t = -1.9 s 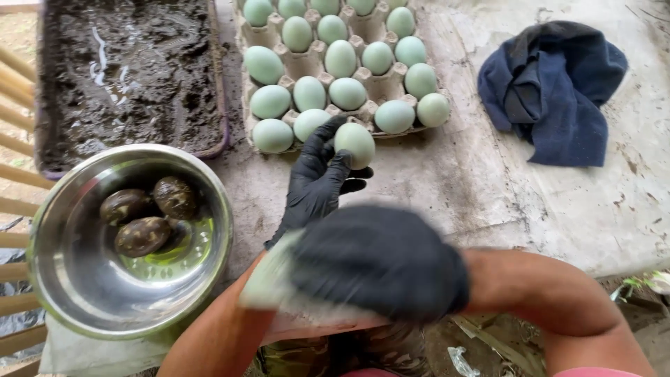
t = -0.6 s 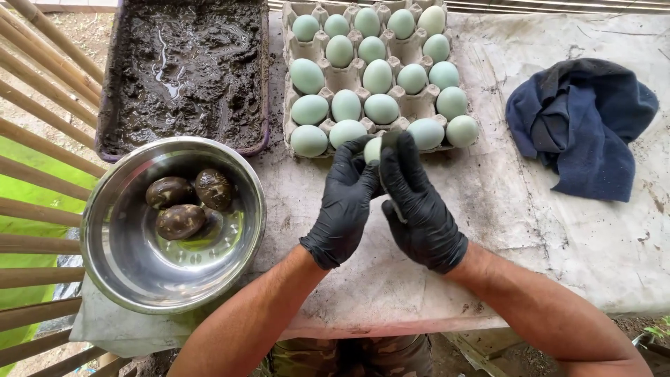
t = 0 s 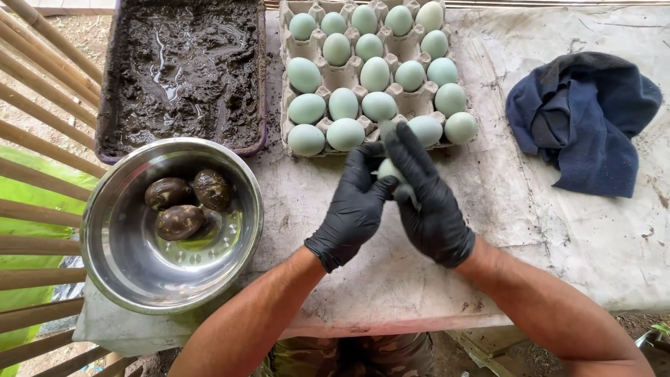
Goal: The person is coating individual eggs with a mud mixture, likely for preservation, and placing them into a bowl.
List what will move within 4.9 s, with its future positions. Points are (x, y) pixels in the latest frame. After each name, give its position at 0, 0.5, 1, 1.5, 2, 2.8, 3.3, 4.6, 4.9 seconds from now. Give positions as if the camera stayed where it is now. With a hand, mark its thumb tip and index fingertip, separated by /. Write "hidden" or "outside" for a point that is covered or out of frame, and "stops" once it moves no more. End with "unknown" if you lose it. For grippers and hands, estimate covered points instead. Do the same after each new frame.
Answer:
pale green egg: (389, 173) (395, 171) (400, 169) (393, 162) (385, 154) (397, 161) (372, 151) (382, 157) (383, 158)
grey-green piece of sandpaper: (396, 155) (379, 153) (413, 150) (378, 155) (407, 180) (419, 185) (387, 165) (400, 173) (399, 171)
left hand: (398, 172)/(395, 145) (392, 167)/(377, 133) (391, 166)/(393, 142) (373, 154)/(382, 136) (403, 169)/(394, 133) (405, 175)/(394, 136) (383, 163)/(378, 131) (391, 169)/(388, 135) (395, 175)/(394, 134)
right hand: (393, 181)/(384, 134) (388, 198)/(374, 149) (401, 182)/(400, 130) (384, 205)/(374, 155) (388, 205)/(390, 144) (393, 209)/(398, 146) (397, 200)/(390, 142) (399, 205)/(396, 143) (401, 199)/(391, 144)

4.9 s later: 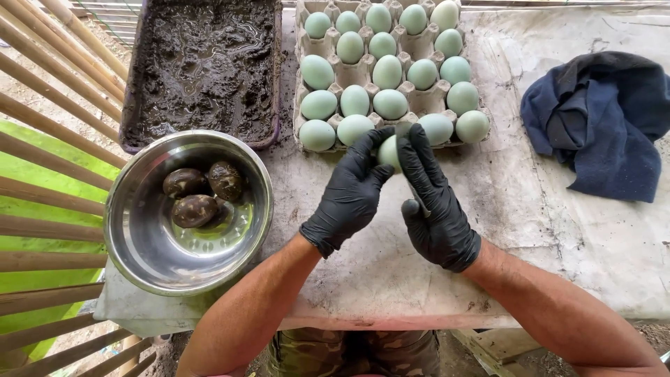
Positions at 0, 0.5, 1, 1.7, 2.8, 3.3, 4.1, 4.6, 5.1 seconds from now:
pale green egg: (390, 154) (395, 153) (393, 151) hidden (410, 168) (406, 161) (398, 151) (386, 157) (387, 173)
grey-green piece of sandpaper: (404, 165) (414, 160) (409, 162) (386, 152) (419, 141) (386, 155) (413, 155) (396, 143) (396, 145)
left hand: (403, 170)/(403, 130) (414, 169)/(406, 136) (406, 161)/(401, 131) (401, 160)/(403, 130) (413, 171)/(414, 137) (407, 167)/(399, 132) (413, 169)/(398, 128) (397, 165)/(399, 129) (385, 159)/(389, 149)
right hand: (405, 193)/(397, 139) (408, 186)/(402, 132) (404, 197)/(414, 136) (396, 208)/(385, 150) (415, 181)/(407, 132) (396, 200)/(379, 155) (406, 189)/(398, 139) (400, 200)/(394, 147) (387, 220)/(379, 170)

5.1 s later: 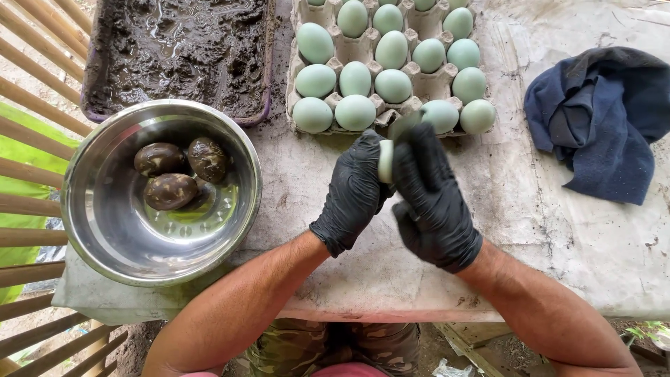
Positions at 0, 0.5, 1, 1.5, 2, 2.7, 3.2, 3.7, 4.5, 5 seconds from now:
pale green egg: (386, 161) (381, 157) (385, 155) (390, 153) (395, 150) (395, 144) (382, 152) (374, 139) (385, 150) (384, 154)
grey-green piece of sandpaper: (402, 132) (391, 142) (388, 144) (385, 148) (413, 158) (407, 164) (396, 168) (369, 171) (402, 168) (395, 167)
left hand: (386, 146)/(390, 135) (378, 125)/(398, 167) (381, 131)/(398, 148) (375, 133)/(392, 133) (380, 132)/(398, 124) (380, 126)/(403, 117) (368, 122)/(394, 118) (363, 120)/(390, 119) (365, 119)/(395, 123) (364, 122)/(392, 126)
right hand: (386, 213)/(382, 158) (391, 206)/(388, 152) (388, 202)/(375, 157) (405, 184)/(381, 158) (407, 182)/(393, 145) (408, 179)/(404, 140) (390, 186)/(374, 157) (386, 199)/(373, 166) (400, 191)/(399, 149) (392, 195)/(386, 155)

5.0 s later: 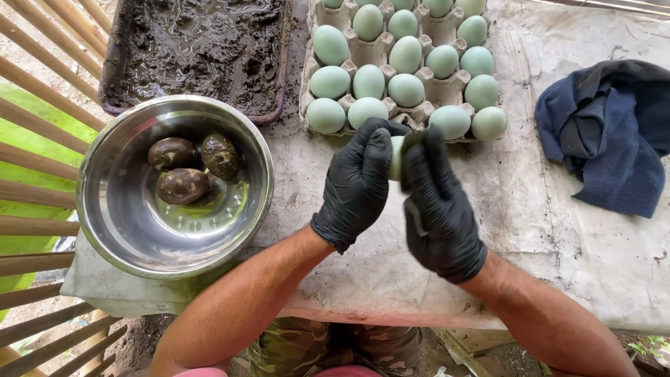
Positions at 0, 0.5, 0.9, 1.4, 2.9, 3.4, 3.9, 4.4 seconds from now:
pale green egg: (397, 157) (397, 143) (397, 145) (404, 155) (406, 131) (412, 135) (405, 134) (413, 135)
grey-green piece of sandpaper: (407, 171) (395, 179) (391, 178) (436, 151) (422, 169) (439, 158) (413, 164) (435, 157)
left hand: (378, 125)/(405, 129) (377, 124)/(403, 129) (373, 124)/(400, 130) (386, 118)/(413, 128) (428, 152)/(413, 100) (423, 154)/(406, 108) (424, 156)/(411, 105) (424, 151)/(413, 102)
right hand: (403, 198)/(399, 158) (404, 201)/(403, 157) (402, 201)/(391, 165) (433, 166)/(435, 119) (423, 191)/(433, 136) (421, 181)/(424, 134) (418, 186)/(424, 135) (424, 172)/(429, 127)

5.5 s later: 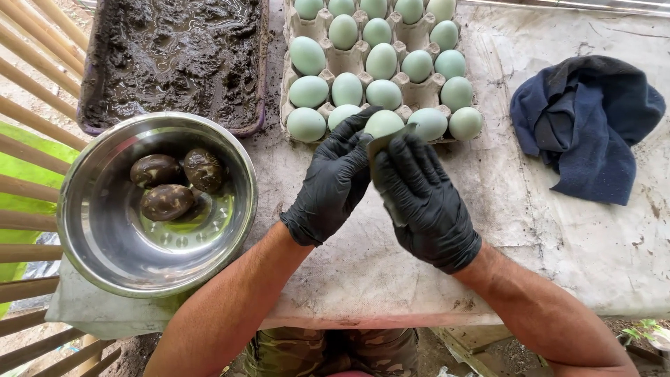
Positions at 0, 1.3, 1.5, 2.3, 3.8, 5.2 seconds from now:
pale green egg: (383, 128) (401, 155) (406, 166) (383, 138) (416, 185) (401, 161)
grey-green piece of sandpaper: (379, 162) (417, 132) (420, 131) (399, 143) (422, 155) (418, 180)
left hand: (380, 135)/(383, 109) (407, 157)/(405, 136) (402, 159)/(399, 136) (384, 142)/(381, 129) (420, 183)/(418, 151) (410, 173)/(410, 144)
right hand: (388, 193)/(375, 158) (392, 204)/(398, 141) (390, 199)/(397, 137) (381, 206)/(388, 144) (396, 196)/(401, 136) (405, 197)/(408, 137)

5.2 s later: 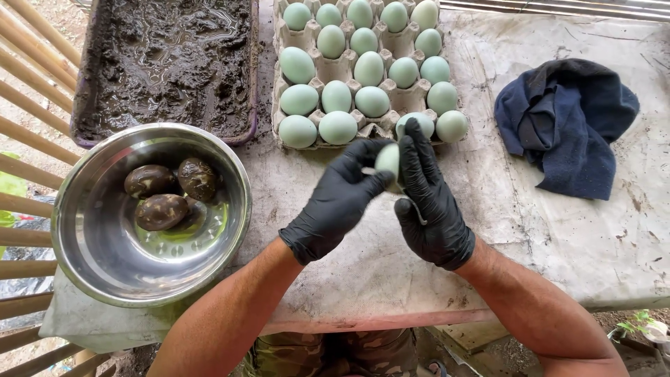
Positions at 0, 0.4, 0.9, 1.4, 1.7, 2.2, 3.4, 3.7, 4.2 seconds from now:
pale green egg: (389, 164) (389, 166) (382, 155) (381, 152) (390, 163) (389, 164) (374, 145) (368, 141) (360, 135)
grey-green piece of sandpaper: (405, 182) (402, 175) (400, 176) (393, 168) (409, 170) (409, 170) (393, 159) (387, 156) (377, 145)
left hand: (399, 176)/(397, 148) (396, 174)/(396, 152) (390, 163)/(388, 140) (383, 158)/(378, 134) (394, 168)/(389, 139) (394, 174)/(377, 132) (384, 151)/(375, 125) (374, 145)/(366, 127) (365, 139)/(358, 124)
right hand: (394, 199)/(394, 141) (395, 197)/(394, 140) (394, 200)/(393, 140) (381, 198)/(396, 142) (391, 188)/(417, 127) (391, 185)/(415, 130) (390, 185)/(389, 137) (381, 200)/(385, 146) (378, 203)/(376, 147)

